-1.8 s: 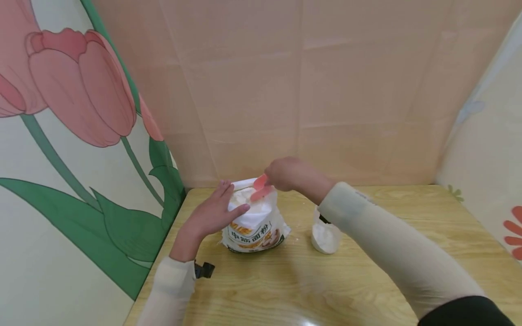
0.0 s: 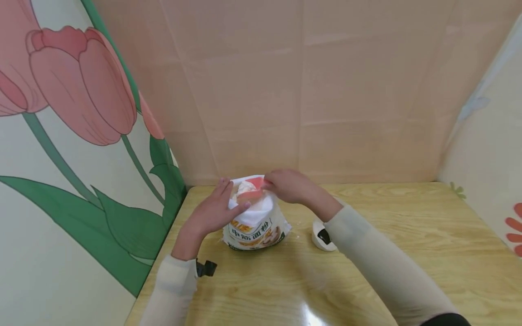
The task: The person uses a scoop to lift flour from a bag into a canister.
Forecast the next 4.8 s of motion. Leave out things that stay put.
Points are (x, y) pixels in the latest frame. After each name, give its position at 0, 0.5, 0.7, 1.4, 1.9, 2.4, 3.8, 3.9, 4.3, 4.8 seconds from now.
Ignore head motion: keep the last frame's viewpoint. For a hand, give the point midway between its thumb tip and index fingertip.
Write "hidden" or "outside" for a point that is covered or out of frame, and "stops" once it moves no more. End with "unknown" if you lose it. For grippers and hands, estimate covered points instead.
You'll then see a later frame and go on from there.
pink plastic scoop: (254, 188) (252, 189) (254, 189) (269, 189) (287, 189) (306, 192) (332, 201) (334, 202) (339, 204) (345, 209)
right hand: (273, 187) (273, 191) (276, 194) (291, 195) (312, 197) (330, 201) (355, 212) (356, 212) (362, 215) (368, 218)

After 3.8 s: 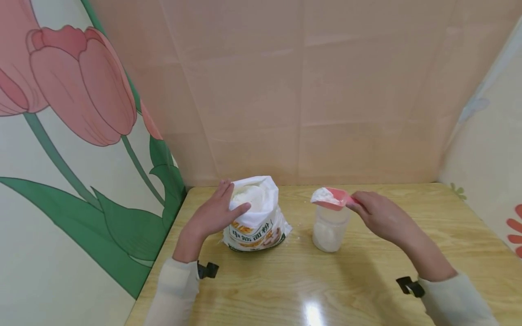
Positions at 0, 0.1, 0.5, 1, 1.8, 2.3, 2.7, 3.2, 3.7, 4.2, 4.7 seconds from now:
pink plastic scoop: (334, 198) (336, 199) (341, 201) (347, 205) (349, 207) (351, 207) (348, 206) (347, 204) (346, 203) (342, 200) (330, 191)
right hand: (357, 208) (358, 209) (364, 212) (370, 214) (377, 214) (376, 210) (373, 207) (371, 204) (371, 203) (367, 202) (355, 195)

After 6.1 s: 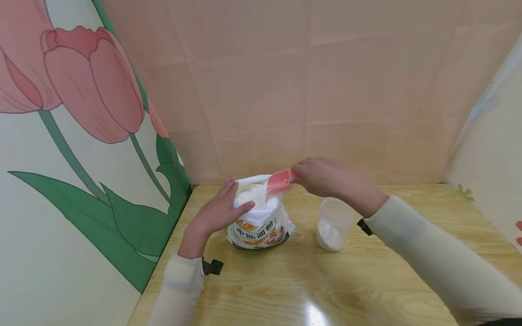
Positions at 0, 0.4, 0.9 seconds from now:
pink plastic scoop: (281, 181) (273, 181) (267, 184)
right hand: (305, 182) (294, 179) (289, 179)

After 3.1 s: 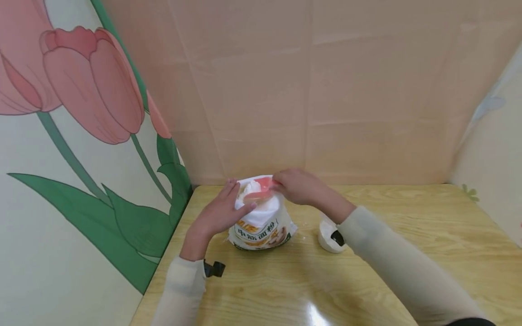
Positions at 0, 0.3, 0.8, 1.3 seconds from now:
pink plastic scoop: (262, 188) (266, 185) (272, 184) (289, 182)
right hand: (283, 189) (289, 188) (294, 187) (312, 189)

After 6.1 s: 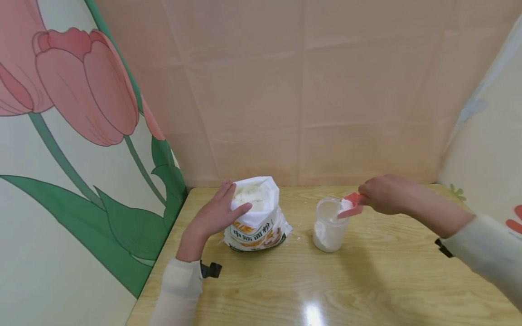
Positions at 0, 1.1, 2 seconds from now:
pink plastic scoop: (352, 205) (347, 203) (325, 192)
right hand: (374, 204) (369, 202) (352, 198)

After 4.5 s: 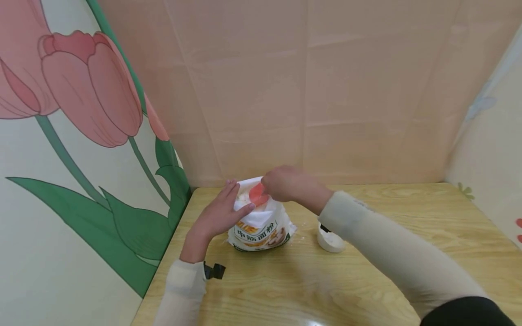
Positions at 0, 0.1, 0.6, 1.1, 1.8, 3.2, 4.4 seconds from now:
pink plastic scoop: (259, 194) (256, 195) (249, 195) (250, 195) (256, 192) (283, 185) (336, 190)
right hand: (278, 193) (277, 194) (267, 198) (267, 198) (275, 192) (307, 191) (359, 199)

